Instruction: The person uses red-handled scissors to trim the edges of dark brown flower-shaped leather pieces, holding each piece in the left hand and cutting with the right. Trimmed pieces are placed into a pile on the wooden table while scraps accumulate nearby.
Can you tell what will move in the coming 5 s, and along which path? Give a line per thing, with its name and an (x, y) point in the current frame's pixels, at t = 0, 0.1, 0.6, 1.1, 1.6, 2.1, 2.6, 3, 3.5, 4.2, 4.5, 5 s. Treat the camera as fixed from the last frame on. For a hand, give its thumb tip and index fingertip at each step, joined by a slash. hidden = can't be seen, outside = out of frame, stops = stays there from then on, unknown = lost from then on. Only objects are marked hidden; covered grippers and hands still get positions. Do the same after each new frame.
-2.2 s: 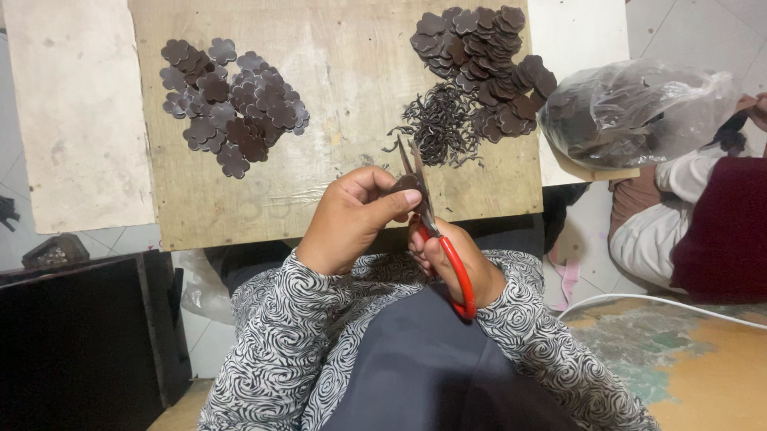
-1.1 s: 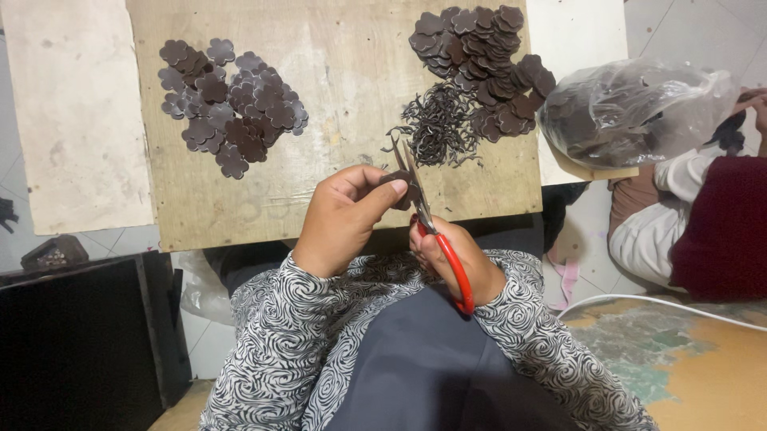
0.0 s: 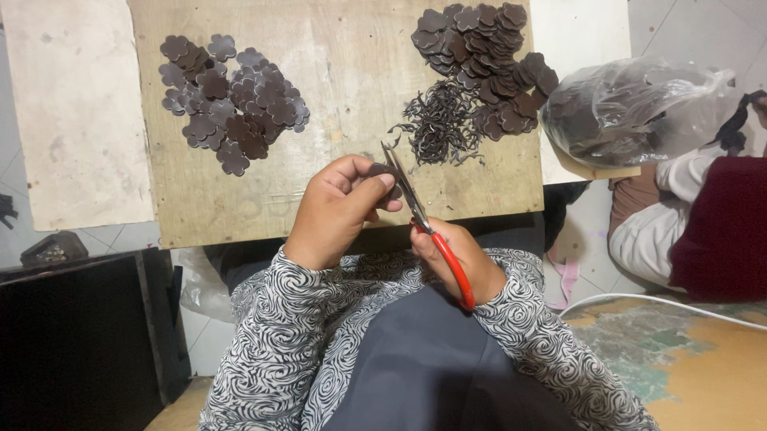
left hand: (384, 179)/(386, 179) (384, 178)/(386, 178) (385, 174)/(387, 169) (385, 180)/(384, 179) (395, 181)/(389, 184) (393, 182)/(389, 183) (390, 183)/(387, 181) (386, 180)/(384, 176) (394, 190)/(387, 174) (389, 185)/(384, 169) (386, 181)/(381, 168) (395, 190)/(388, 173)

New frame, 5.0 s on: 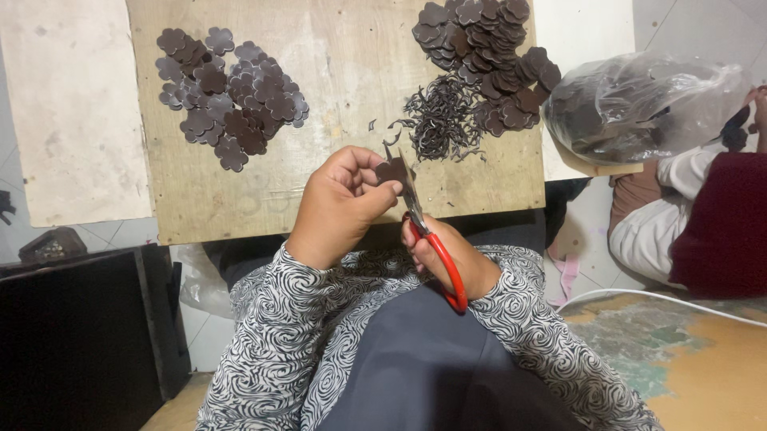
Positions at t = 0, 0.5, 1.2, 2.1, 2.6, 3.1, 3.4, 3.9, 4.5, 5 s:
red-handled scissors: (416, 217) (418, 216) (418, 218) (413, 203) (405, 109) (429, 170) (433, 177) stops
brown leather flower piece: (392, 174) (392, 172) (393, 184) (392, 167) (380, 74) (403, 133) (409, 144) (418, 141) (414, 145) (411, 143)
left hand: (395, 186)/(388, 169) (394, 184)/(387, 168) (396, 185)/(393, 181) (391, 171)/(388, 162) (379, 64)/(378, 67) (405, 128)/(403, 126) (406, 137)/(403, 137) (411, 140)/(407, 143) (409, 141)/(405, 149) (404, 140)/(400, 142)
right hand: (418, 244)/(411, 247) (418, 239)/(411, 247) (428, 249)/(407, 250) (418, 222)/(399, 231) (419, 137)/(385, 162) (439, 209)/(396, 204) (451, 220)/(401, 211) (435, 207)/(400, 202) (436, 209)/(399, 207) (430, 205)/(403, 210)

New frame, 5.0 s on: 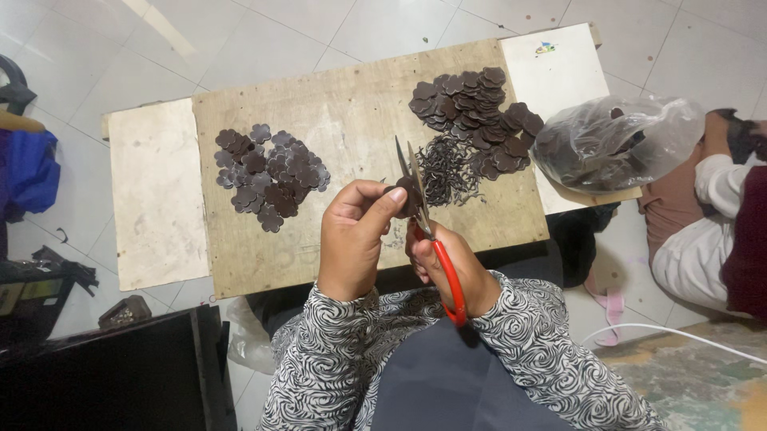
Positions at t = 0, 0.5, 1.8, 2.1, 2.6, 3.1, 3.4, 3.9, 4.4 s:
red-handled scissors: (423, 223) (420, 225) (415, 228) (425, 215) (454, 194) (520, 175) (538, 172) (532, 178) (534, 178)
brown leather flower piece: (404, 196) (394, 197) (378, 194) (372, 183) (370, 185) hidden hidden hidden hidden
pile of grey-brown leather flowers: (270, 175) (270, 175) (270, 175) (270, 175) (270, 175) (270, 175) (270, 175) (271, 171) (267, 198)
left hand: (398, 195)/(396, 196) (390, 194)/(387, 193) (374, 189)/(374, 193) (364, 179)/(372, 177) (358, 181)/(367, 176) (304, 185)/(233, 184) (326, 195)/(249, 181) (317, 156)/(267, 128) (425, 222)/(368, 156)
right hand: (423, 243)/(408, 251) (419, 245)/(412, 259) (414, 247)/(419, 268) (425, 232)/(426, 256) (455, 203)/(448, 229) (517, 184)/(501, 206) (535, 181)/(515, 201) (526, 180)/(511, 199) (517, 181)/(507, 199)

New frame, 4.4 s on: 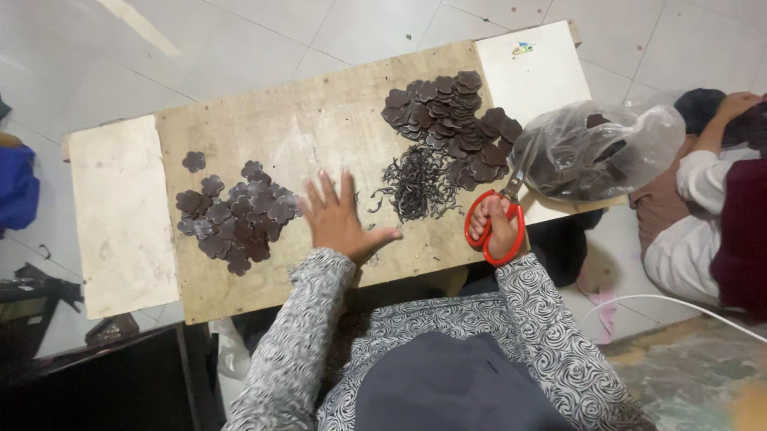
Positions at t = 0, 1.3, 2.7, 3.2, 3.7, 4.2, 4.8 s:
pile of dark brown leather flowers: (452, 125) (443, 122) (439, 117) (433, 117) (434, 116) (438, 119) (432, 141)
left hand: (402, 237)/(342, 170) (467, 173)/(463, 151) (514, 148)/(520, 126) (483, 174)/(478, 160) (506, 143)/(503, 140) (484, 112)/(457, 75) (485, 145)/(474, 111)

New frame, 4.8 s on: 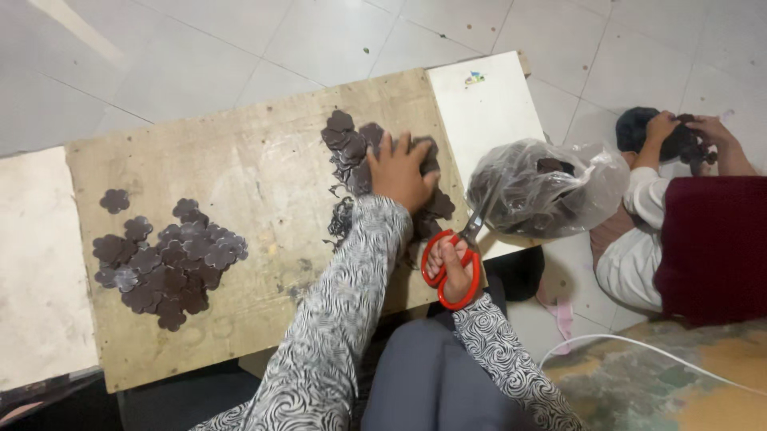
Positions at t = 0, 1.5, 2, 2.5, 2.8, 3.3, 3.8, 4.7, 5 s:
red-handled scissors: (472, 227) (472, 222) (471, 227) (471, 225) (472, 225) (473, 224) (452, 217) (488, 256) (487, 255)
brown leather flower piece: hidden hidden hidden hidden (389, 229) (378, 228) (390, 238) (399, 284) (392, 282)
pile of dark brown leather flowers: (386, 171) (402, 198) stops
left hand: (439, 177)/(427, 142) (404, 252)/(386, 228) (405, 245)/(395, 236) (407, 244)/(398, 238) (383, 231)/(377, 223) (367, 237)/(364, 214) (375, 237)/(381, 225) (393, 313)/(388, 287) (371, 293)/(374, 280)
right hand: (447, 242)/(444, 257) (447, 227)/(447, 246) (444, 227)/(441, 246) (444, 228)/(439, 248) (443, 228)/(439, 248) (441, 226)/(436, 246) (405, 239)/(418, 240) (417, 290)/(433, 283) (417, 287)/(433, 282)

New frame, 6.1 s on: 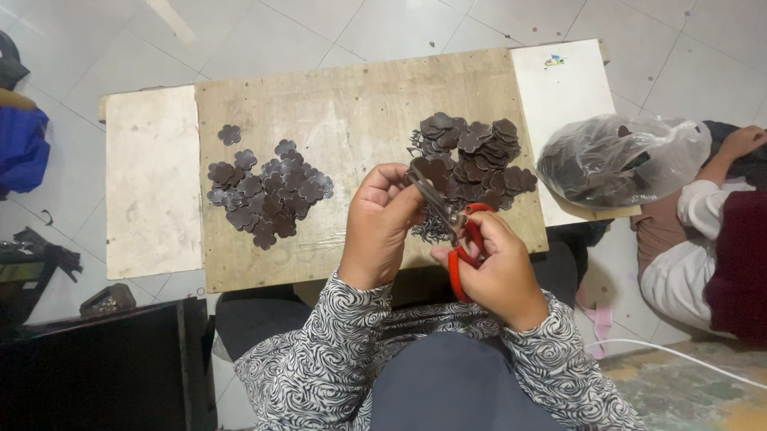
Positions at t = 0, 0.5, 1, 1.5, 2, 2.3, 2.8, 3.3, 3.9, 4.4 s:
brown leather flower piece: (429, 180) (428, 179) (437, 187) (435, 188) (437, 187) (436, 187) (434, 188) (428, 186) (430, 186) (432, 195)
left hand: (421, 184)/(417, 174) (422, 184)/(415, 180) (431, 192)/(421, 193) (429, 192)/(421, 195) (432, 192)/(422, 194) (431, 193)/(422, 195) (430, 192)/(419, 194) (427, 190)/(416, 180) (427, 190)/(406, 170) (430, 199)/(411, 174)
right hand: (435, 255)/(450, 229) (460, 254)/(437, 250) (467, 252)/(441, 255) (467, 251)/(442, 261) (470, 251)/(443, 259) (469, 249)/(448, 263) (467, 254)/(457, 266) (463, 254)/(458, 268) (458, 253)/(456, 269) (457, 261)/(449, 266)

